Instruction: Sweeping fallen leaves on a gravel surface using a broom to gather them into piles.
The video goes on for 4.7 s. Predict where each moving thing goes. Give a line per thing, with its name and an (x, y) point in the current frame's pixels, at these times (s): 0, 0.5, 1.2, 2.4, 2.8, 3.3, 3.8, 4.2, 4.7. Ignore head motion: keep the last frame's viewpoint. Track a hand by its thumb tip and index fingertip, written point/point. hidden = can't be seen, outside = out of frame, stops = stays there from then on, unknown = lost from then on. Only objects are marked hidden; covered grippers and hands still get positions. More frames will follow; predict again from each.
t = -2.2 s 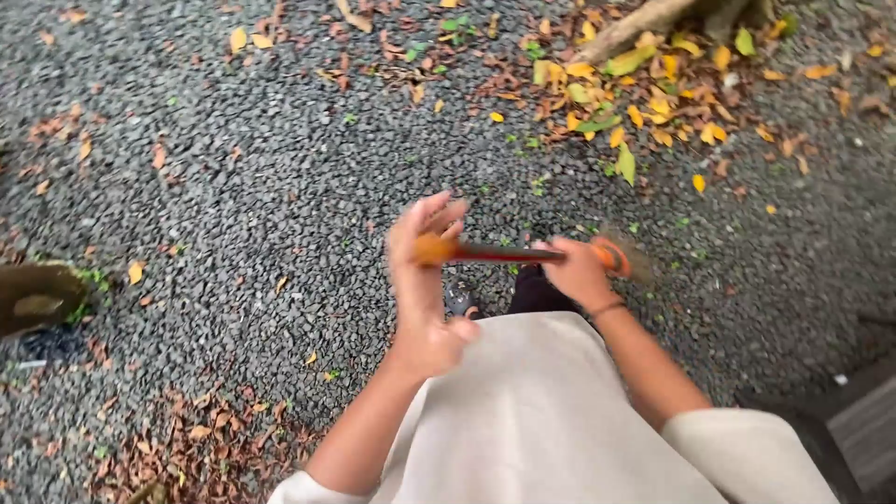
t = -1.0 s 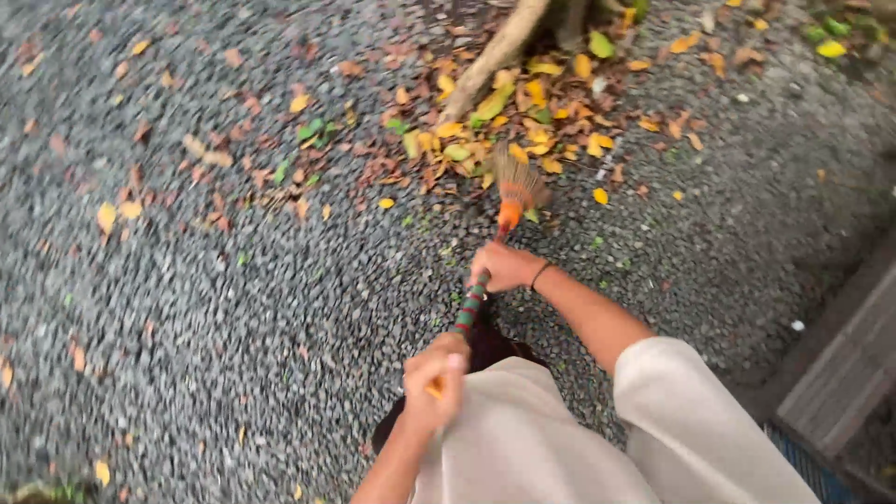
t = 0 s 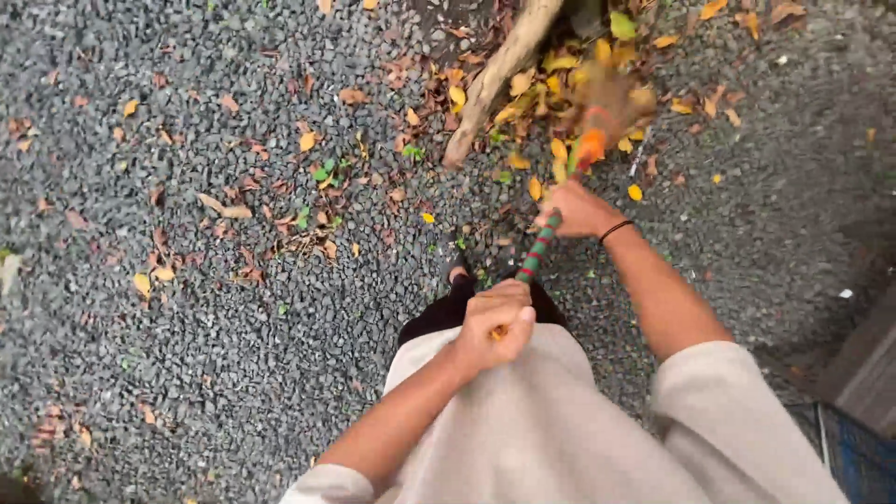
broom with red and green handle: (552, 224) (539, 263) (720, 294) (704, 124) (757, 53) (781, 7) outside outside outside
left hand: (532, 304)/(511, 336) (662, 401)/(615, 402) outside/(836, 503) (821, 167)/(776, 180) outside/(828, 153) outside outside outside outside
right hand: (538, 224)/(557, 226) (501, 280)/(527, 285) (630, 296)/(656, 308) (631, 136)/(663, 147) (668, 103)/(690, 119) (674, 77)/(704, 81) (772, 53)/(807, 55) (802, 26)/(836, 30) (745, 18)/(768, 33)

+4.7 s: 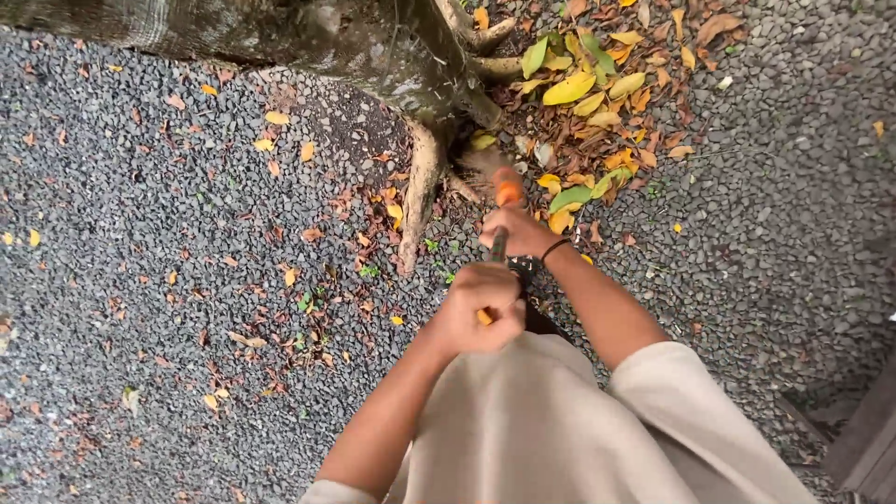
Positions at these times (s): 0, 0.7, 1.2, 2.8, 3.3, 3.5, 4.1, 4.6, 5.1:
broom with red and green handle: (500, 235) (519, 244) (556, 349) (505, 217) (534, 178) (531, 225) (676, 278) (831, 249) (861, 238)
left hand: (526, 321)/(493, 335) (523, 327)/(493, 348) (488, 467)/(429, 434) (409, 325)/(364, 289) (449, 335)/(429, 311) (411, 341)/(372, 298) (710, 322)/(672, 314) outside/(884, 365) outside
right hand: (478, 244)/(501, 253) (497, 239)/(521, 240) (530, 328)/(528, 348) (491, 172)/(476, 190) (512, 134)/(499, 160) (516, 185)/(504, 210) (645, 241)/(629, 261) (737, 198)/(722, 222) (769, 181)/(756, 210)

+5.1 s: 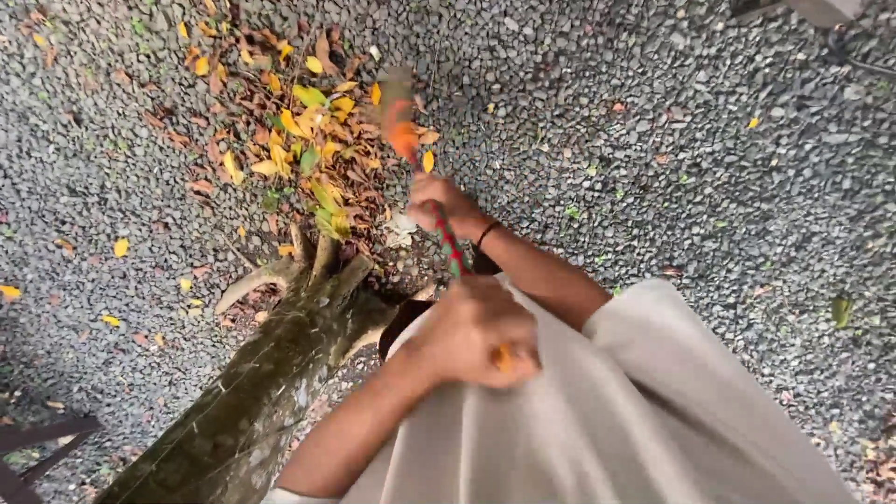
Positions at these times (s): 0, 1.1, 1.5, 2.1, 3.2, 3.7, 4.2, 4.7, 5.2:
broom with red and green handle: (442, 227) (210, 246) (274, 312) (157, 332) (120, 229) (168, 231) (42, 171) (193, 177) (54, 207)
left hand: (532, 347)/(504, 353) (239, 387)/(254, 407) (204, 394)/(233, 416) (163, 499)/(217, 502) (50, 278)/(107, 301) (49, 244)/(88, 267) outside (60, 192)/(95, 228) outside
right hand: (408, 209)/(432, 223) (216, 248)/(245, 261) (293, 306)/(312, 315) (170, 326)/(213, 314) (214, 227)/(198, 206) (261, 227)/(247, 208) (154, 175)/(171, 153) (263, 177)/(260, 173) (117, 222)/(142, 227)

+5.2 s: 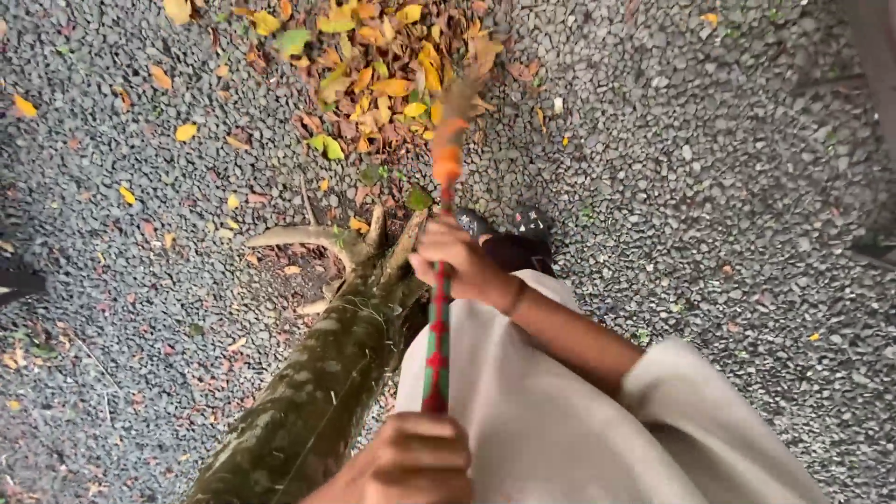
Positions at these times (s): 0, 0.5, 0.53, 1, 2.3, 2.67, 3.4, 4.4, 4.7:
broom with red and green handle: (442, 269) (492, 197) (482, 189) (478, 141) (741, 131) (689, 64) (515, 33) outside (508, 1)
left hand: (485, 490)/(435, 501) (480, 238)/(460, 277) (479, 241)/(456, 281) (543, 329)/(497, 353) (791, 86)/(727, 142) (876, 137)/(808, 164) (562, 43)/(544, 108) outside/(691, 29) outside/(493, 61)
right hand: (413, 257)/(432, 272) (478, 179)/(487, 189) (465, 172)/(475, 183) (434, 167)/(465, 190) (649, 167)/(669, 186) (592, 85)/(613, 111) (466, 65)/(488, 80) (439, 29)/(467, 51) (487, 56)/(497, 74)

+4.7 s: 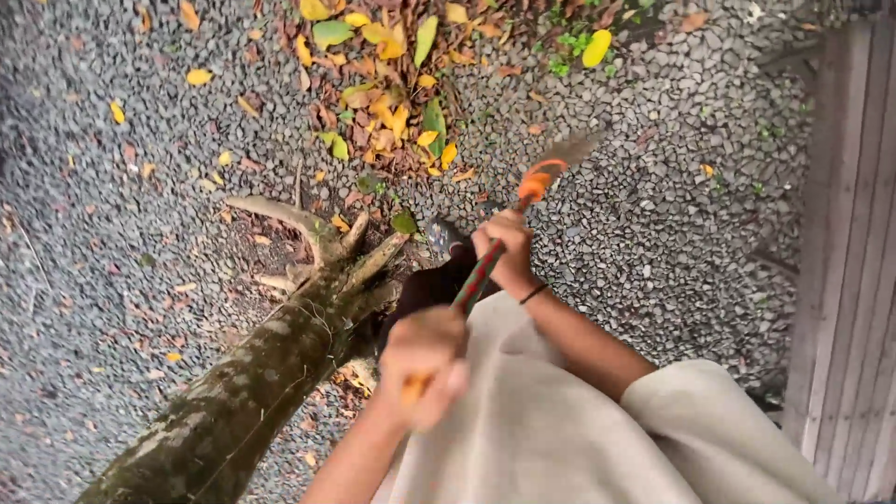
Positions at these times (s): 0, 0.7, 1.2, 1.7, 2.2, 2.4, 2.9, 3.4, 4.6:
broom with red and green handle: (496, 249) (288, 264) (315, 298) (428, 190) (379, 53) (358, 27) (400, 179) outside (219, 282)
left hand: (468, 370)/(439, 386) (159, 503)/(210, 477) (207, 412)/(270, 445) (412, 128)/(422, 153) (375, 85)/(406, 108) (357, 93)/(390, 113) (412, 47)/(443, 85) (343, 51)/(374, 90) (125, 408)/(149, 432)
right hand: (482, 225)/(484, 244) (331, 243)/(373, 245) (376, 309)/(395, 280) (456, 197)/(467, 186) (425, 63)/(433, 33) (410, 37)/(425, 14) (442, 185)/(449, 171) (413, 11)/outside (296, 255)/(319, 234)

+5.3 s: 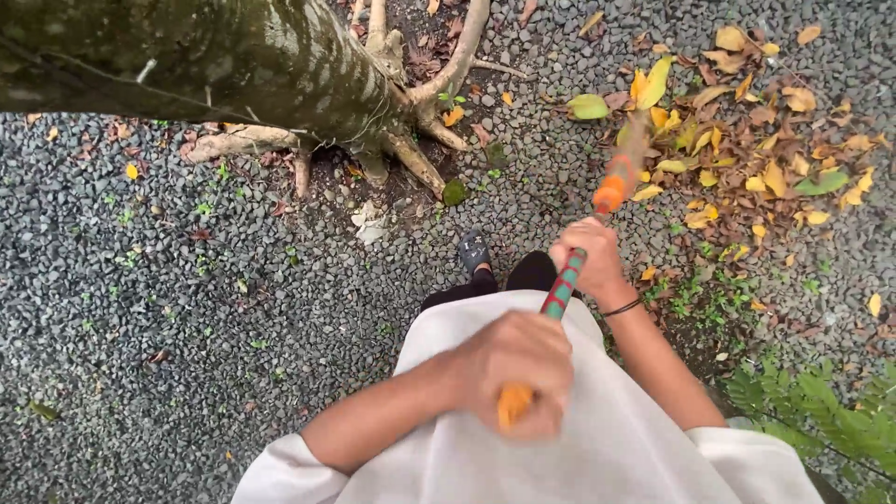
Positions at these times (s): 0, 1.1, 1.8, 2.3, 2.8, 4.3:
broom with red and green handle: (577, 256) (654, 135) (757, 120) (816, 92) (778, 12) outside
left hand: (566, 391)/(531, 393) (801, 192)/(752, 207) outside outside outside outside
right hand: (562, 242)/(579, 259) (582, 159)/(601, 181) (645, 153)/(673, 171) (706, 139)/(733, 150) (686, 49)/(698, 78) outside

